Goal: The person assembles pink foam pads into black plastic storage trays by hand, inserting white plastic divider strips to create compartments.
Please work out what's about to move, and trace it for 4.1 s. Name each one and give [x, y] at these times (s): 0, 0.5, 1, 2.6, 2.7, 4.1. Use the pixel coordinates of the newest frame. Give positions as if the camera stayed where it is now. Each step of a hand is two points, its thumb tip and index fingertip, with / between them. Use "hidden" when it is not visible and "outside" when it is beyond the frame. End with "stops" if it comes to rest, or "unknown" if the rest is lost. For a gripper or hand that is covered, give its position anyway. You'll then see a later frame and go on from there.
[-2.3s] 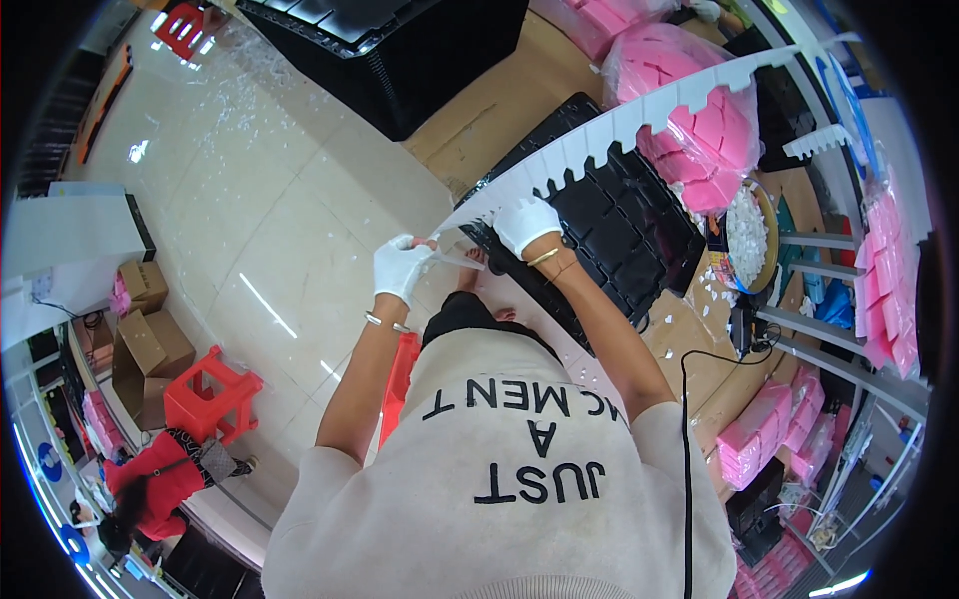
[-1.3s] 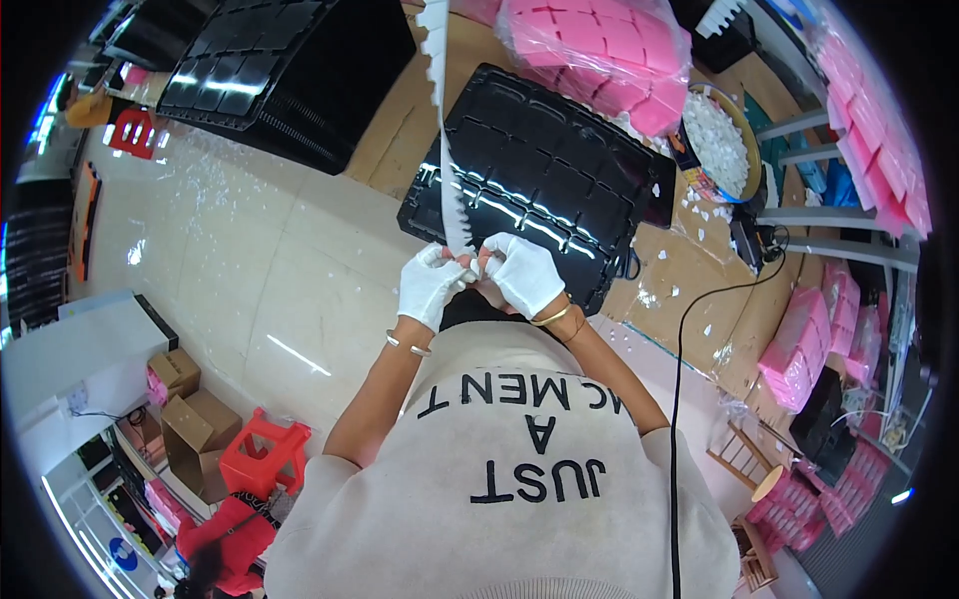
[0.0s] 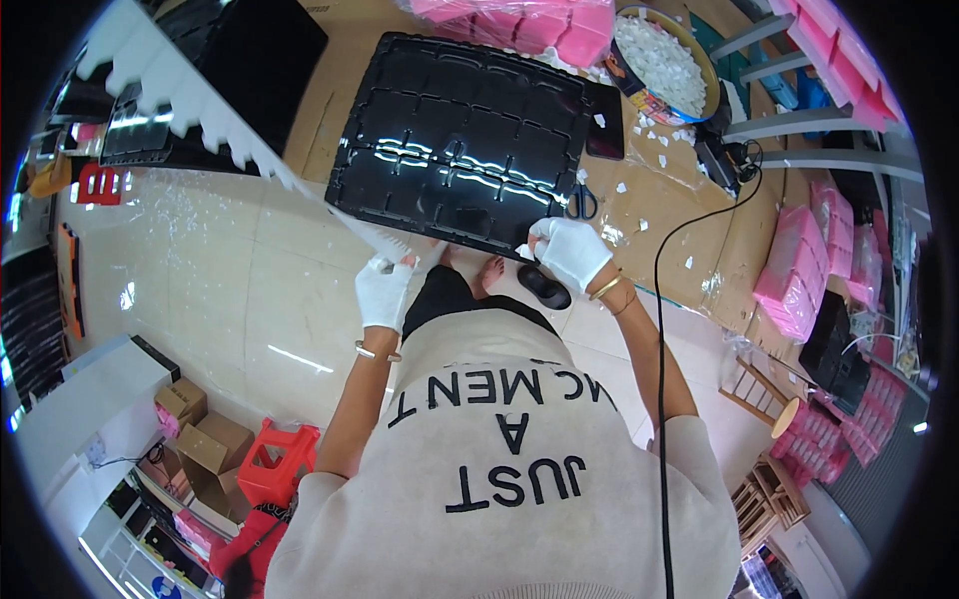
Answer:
long white notched strip: [247, 147] [279, 142] [326, 114] [210, 132] [191, 150] outside
left hand: [412, 257]/[409, 260] [436, 272]/[430, 274] [458, 254]/[450, 246] [383, 218]/[381, 229] [363, 219]/[361, 229] [580, 107]/[577, 105]
right hand: [534, 242]/[536, 243] [529, 232]/[535, 228] [516, 248]/[520, 248] [541, 153]/[549, 158] [550, 136]/[561, 142] [509, 135]/[499, 125]

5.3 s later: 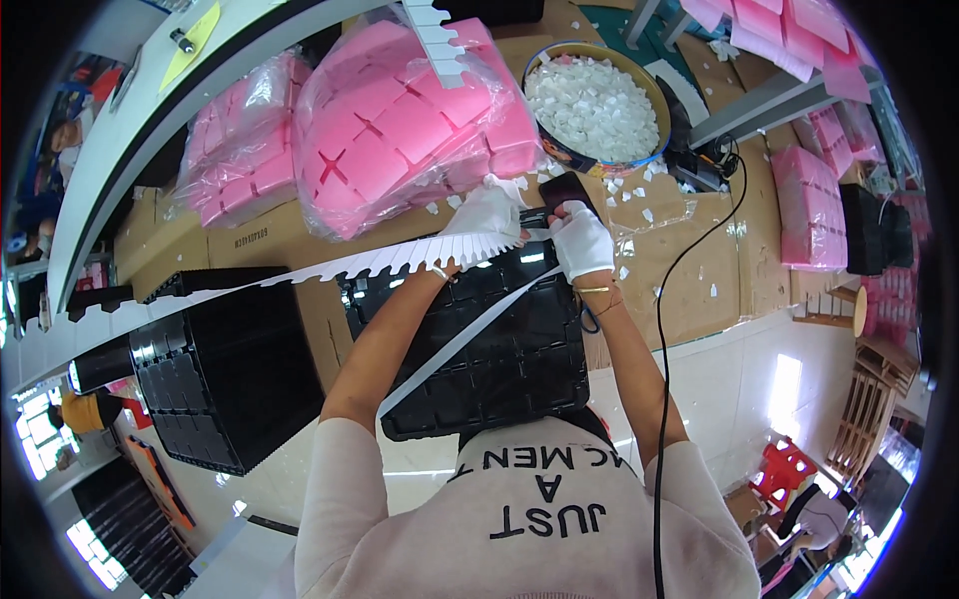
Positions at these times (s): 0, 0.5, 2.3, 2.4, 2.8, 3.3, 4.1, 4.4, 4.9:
long white notched strip: [322, 270] [329, 261] [220, 386] [182, 488] [151, 423] [209, 180] [209, 180] [209, 180] [171, 313]
clear bag of pink foam sheets: [412, 123] [412, 123] [412, 123] [412, 123] [410, 107] [409, 110] [417, 110] [425, 103] [436, 100]
left hand: [524, 243]/[507, 234] [518, 244]/[504, 231] [382, 361]/[378, 352] [345, 405]/[341, 401] [311, 487]/[282, 494] [418, 365]/[376, 333] [339, 146]/[322, 135] [339, 158]/[329, 149] [300, 319]/[285, 316]
right hand: [546, 219]/[556, 218] [519, 268]/[514, 254] [438, 405]/[430, 408] [426, 458]/[418, 464] [461, 131]/[445, 123] [471, 96]/[468, 80] [502, 82]/[521, 92] [536, 138]/[549, 142] [532, 132]/[538, 132]

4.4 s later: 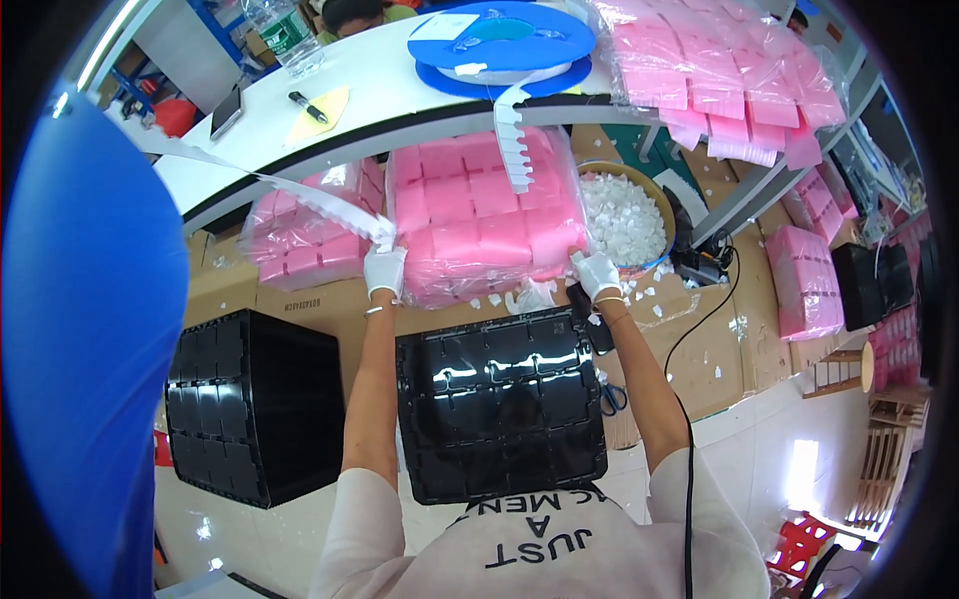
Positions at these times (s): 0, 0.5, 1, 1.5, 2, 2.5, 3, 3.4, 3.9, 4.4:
long white notched strip: [292, 189] [234, 334] [293, 411] [244, 434] stops
clear bag of pink foam sheets: [484, 210] [498, 209] [504, 210] [506, 215] [498, 215] [484, 205] stops
left hand: [410, 244]/[402, 235] [351, 379]/[334, 374] [471, 402]/[476, 391] [511, 260]/[537, 260] [476, 249]/[469, 248] [438, 274]/[417, 246] [417, 271]/[416, 250] [430, 301]/[425, 280] [413, 275]/[405, 267] [400, 262]/[399, 256]
right hand: [576, 249]/[586, 253] [574, 243]/[578, 244] [576, 253]/[572, 254] [578, 266]/[572, 270] [577, 271]/[588, 257] [550, 245]/[581, 225] [564, 227]/[572, 244] [581, 276]/[577, 248] [572, 262]/[570, 261] [570, 240]/[568, 237]

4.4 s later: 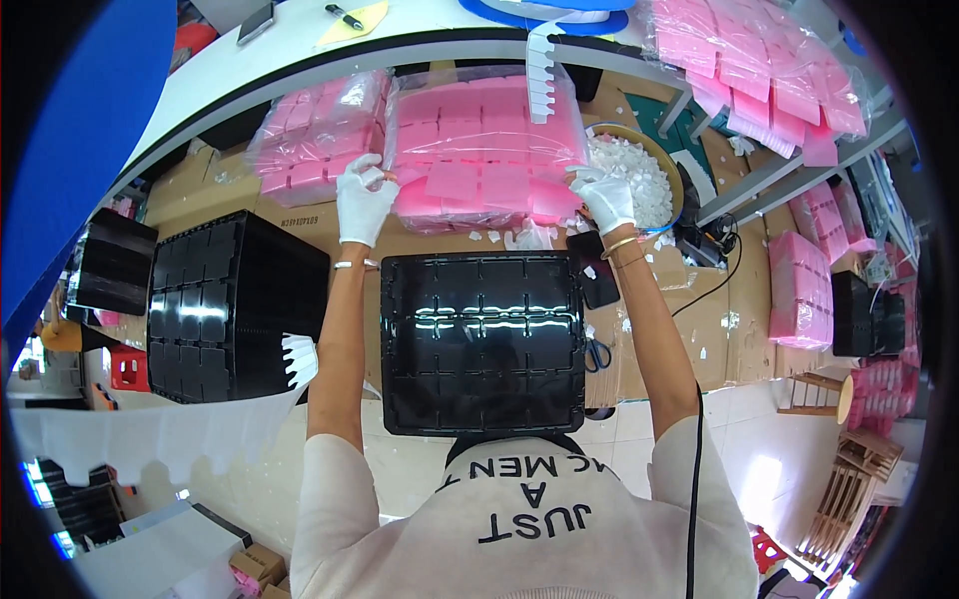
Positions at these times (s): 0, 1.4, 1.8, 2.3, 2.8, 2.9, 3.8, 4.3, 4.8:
black plastic tray: [482, 343] [482, 343] [482, 343] [482, 343] [482, 343] [482, 343] [482, 343] [480, 343] [487, 378]
pink foam sheet with cross slots: [485, 153] [482, 239] [483, 323] [483, 342] [488, 342] [480, 342] [481, 338] [479, 339] [488, 374]
left hand: [395, 184]/[394, 178] [400, 299]/[397, 297] [410, 394]/[409, 392] [407, 407]/[408, 405] [466, 343]/[445, 313] [459, 315]/[428, 288] [440, 360]/[405, 333] [462, 432]/[417, 400] [446, 420]/[453, 407]
right hand: [568, 184]/[567, 182] [565, 303]/[565, 294] [558, 390]/[558, 384] [552, 410]/[551, 401] [525, 350]/[533, 315] [508, 324]/[523, 286] [538, 385]/[533, 347] [566, 416]/[547, 400] [588, 433]/[577, 433]

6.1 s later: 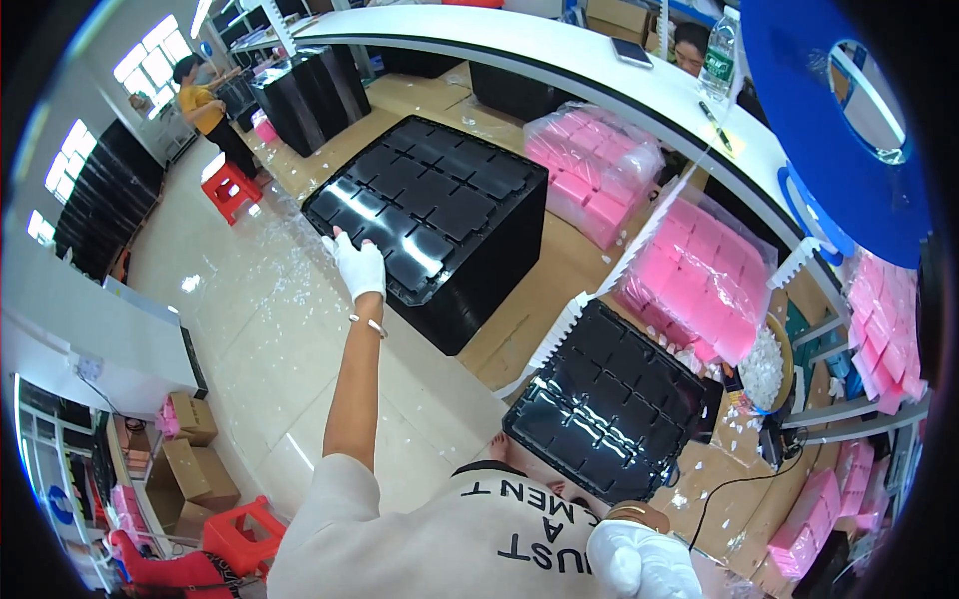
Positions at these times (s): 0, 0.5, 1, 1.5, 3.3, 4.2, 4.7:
long white notched strip: [629, 255] [624, 268] [589, 250] [574, 260] [594, 281] [608, 278] [546, 271]
left hand: [366, 240]/[335, 231] [514, 361]/[509, 326] [551, 376]/[549, 372] [530, 371]/[529, 378] [545, 391]/[530, 366] [559, 381]/[555, 375] [513, 372]/[506, 375]
right hand: outside [563, 335]/[590, 307] [559, 380]/[563, 375] [584, 366]/[584, 366] [537, 392]/[544, 387] [569, 380]/[573, 376] [566, 400]/[569, 400]

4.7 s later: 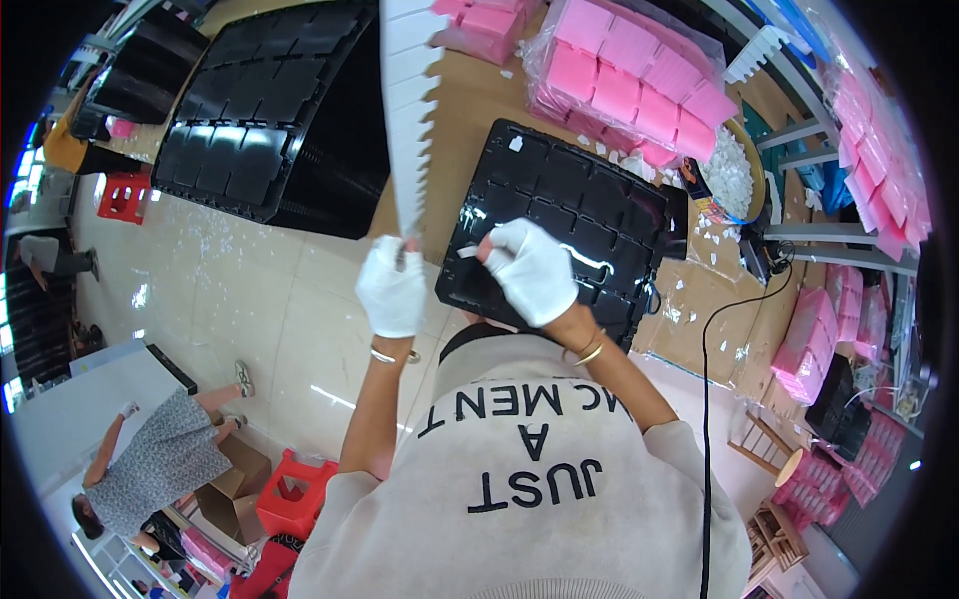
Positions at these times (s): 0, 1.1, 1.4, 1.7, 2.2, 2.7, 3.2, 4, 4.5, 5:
long white notched strip: [408, 112] [516, 71] [483, 45] [538, 57] [498, 62] [501, 74] [548, 117] [355, 138] [333, 130] [370, 129]
left hand: [414, 241]/[407, 247] [432, 256]/[432, 256] [424, 256]/[423, 260] [431, 248]/[428, 251] [431, 244]/[431, 247] [440, 244]/[440, 248] [481, 254]/[477, 257] [394, 236]/[407, 237] [366, 240]/[388, 246] [399, 236]/[399, 227]
right hand: [485, 254]/[489, 253] [652, 199]/[659, 198] [653, 200]/[654, 201] [658, 196]/[659, 199] [653, 200]/[656, 205] [652, 201]/[654, 204] [576, 250]/[572, 237] [491, 264]/[482, 260] [429, 253]/[423, 240] [431, 256]/[430, 251]

